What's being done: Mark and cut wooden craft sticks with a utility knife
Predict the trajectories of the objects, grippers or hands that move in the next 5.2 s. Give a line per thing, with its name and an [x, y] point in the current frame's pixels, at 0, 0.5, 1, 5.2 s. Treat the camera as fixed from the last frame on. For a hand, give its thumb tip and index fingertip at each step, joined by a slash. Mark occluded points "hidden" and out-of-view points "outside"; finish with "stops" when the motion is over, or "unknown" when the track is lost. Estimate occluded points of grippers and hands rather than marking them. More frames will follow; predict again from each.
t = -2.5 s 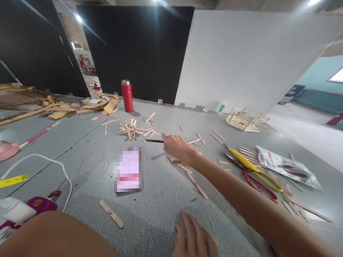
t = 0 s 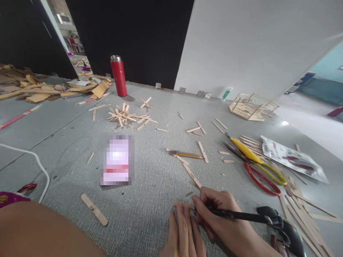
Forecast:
black pen: [236, 215] [235, 215] [270, 220] [269, 213]
wooden craft stick with pen marks: [191, 207] [191, 208] [201, 216] [192, 209]
left hand: [197, 232]/[194, 220] [198, 233]/[194, 219] [200, 220]/[191, 226] unknown
right hand: [191, 196]/[203, 218] [191, 194]/[204, 217] [215, 182]/[222, 206] [212, 184]/[219, 198]

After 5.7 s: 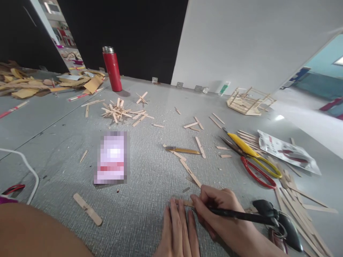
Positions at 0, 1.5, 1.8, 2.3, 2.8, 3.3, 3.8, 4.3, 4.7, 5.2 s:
black pen: [235, 215] [232, 211] [231, 208] [231, 208] [231, 208] [232, 209] [233, 208] [232, 205] [232, 206] [233, 210]
left hand: [206, 251]/[190, 211] [211, 245]/[188, 212] [209, 246]/[188, 211] [211, 245]/[189, 212] [212, 246]/[188, 212] [216, 248]/[189, 212] [211, 244]/[189, 211] [208, 242]/[189, 212] [210, 246]/[188, 212] [200, 243]/[191, 212]

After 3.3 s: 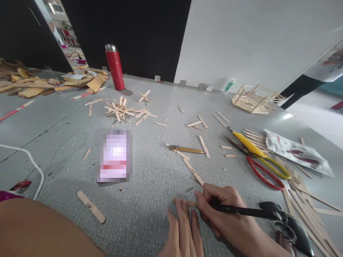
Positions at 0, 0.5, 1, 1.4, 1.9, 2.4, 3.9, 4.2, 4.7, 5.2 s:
black pen: [238, 211] [239, 210] [238, 207] [238, 207] [239, 212] [231, 207] stops
left hand: [220, 250]/[192, 212] [215, 245]/[192, 212] [212, 244]/[192, 212] [214, 248]/[192, 212] [204, 245]/[195, 212] [214, 247]/[194, 215] [198, 232]/[194, 215] stops
right hand: [194, 192]/[211, 215] [195, 193]/[212, 215] [193, 192]/[210, 214] [193, 193]/[211, 216] [194, 191]/[209, 214] [189, 189]/[205, 213] stops

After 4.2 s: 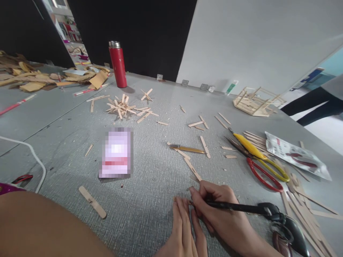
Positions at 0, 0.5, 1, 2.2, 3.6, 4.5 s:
black pen: [230, 206] [230, 206] [230, 205] [232, 203] [233, 201] [235, 212]
right hand: [189, 188]/[203, 211] [189, 189]/[205, 212] [189, 187]/[204, 210] [191, 188]/[207, 210] [193, 191]/[210, 211] [192, 192]/[207, 213]

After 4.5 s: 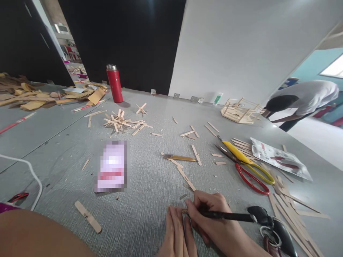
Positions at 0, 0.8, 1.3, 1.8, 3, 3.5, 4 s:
black pen: [222, 216] [221, 214] [221, 213] [221, 212] [224, 205] [224, 208] [222, 210]
left hand: [190, 231]/[186, 221] [191, 237]/[188, 222] stops

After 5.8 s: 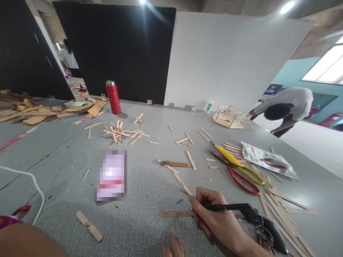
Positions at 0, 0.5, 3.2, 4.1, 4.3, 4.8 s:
black pen: [221, 208] [223, 210] [210, 180] stops
yellow utility knife: [227, 156] [227, 156] hidden [240, 223] stops
wooden craft stick with pen marks: [178, 213] [185, 214] [186, 216] stops

